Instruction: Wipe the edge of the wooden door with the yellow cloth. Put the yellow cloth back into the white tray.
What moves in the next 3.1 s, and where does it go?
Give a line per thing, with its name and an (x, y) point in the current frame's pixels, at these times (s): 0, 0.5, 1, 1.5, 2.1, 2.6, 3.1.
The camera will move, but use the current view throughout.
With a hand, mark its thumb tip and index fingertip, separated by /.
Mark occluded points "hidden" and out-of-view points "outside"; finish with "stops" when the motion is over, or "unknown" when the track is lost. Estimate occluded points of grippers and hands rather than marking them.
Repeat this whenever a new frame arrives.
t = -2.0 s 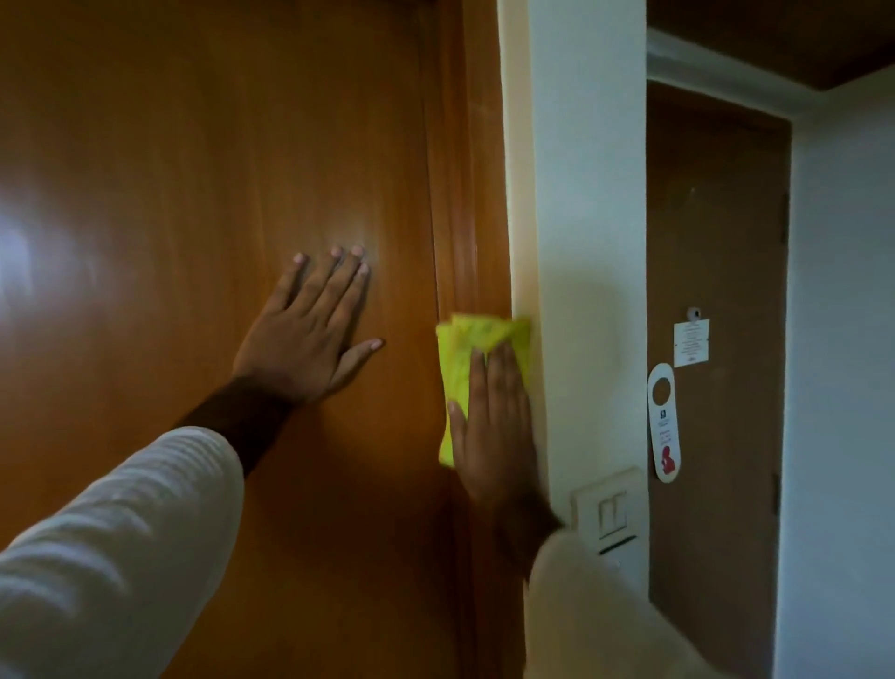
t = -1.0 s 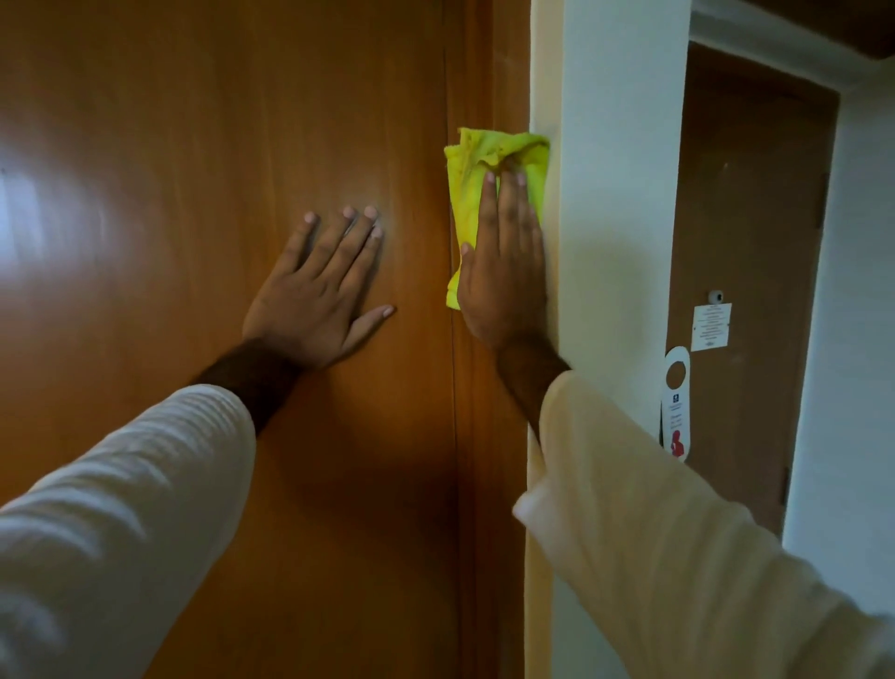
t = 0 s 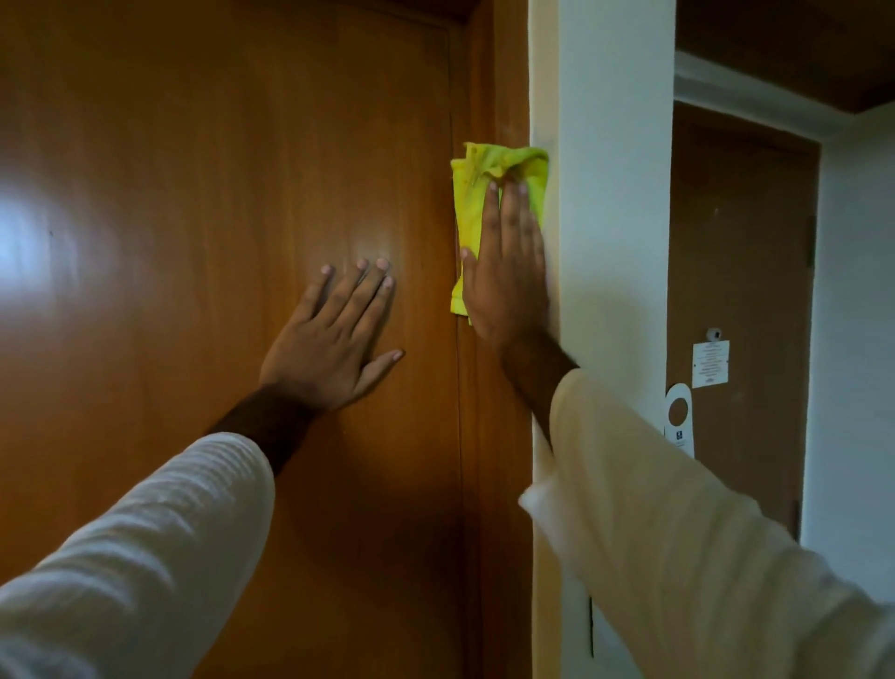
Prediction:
yellow cloth: (491, 224) (497, 430) (495, 428) (526, 461) (840, 653) outside outside
left hand: (401, 347)/(385, 271) (400, 349)/(382, 273) (494, 439)/(465, 342) (516, 417)/(517, 403) (756, 602)/(748, 581) outside outside
right hand: (464, 244)/(499, 189) (479, 471)/(503, 425) (457, 476)/(499, 423) (551, 454)/(576, 437) outside/(893, 676) outside outside

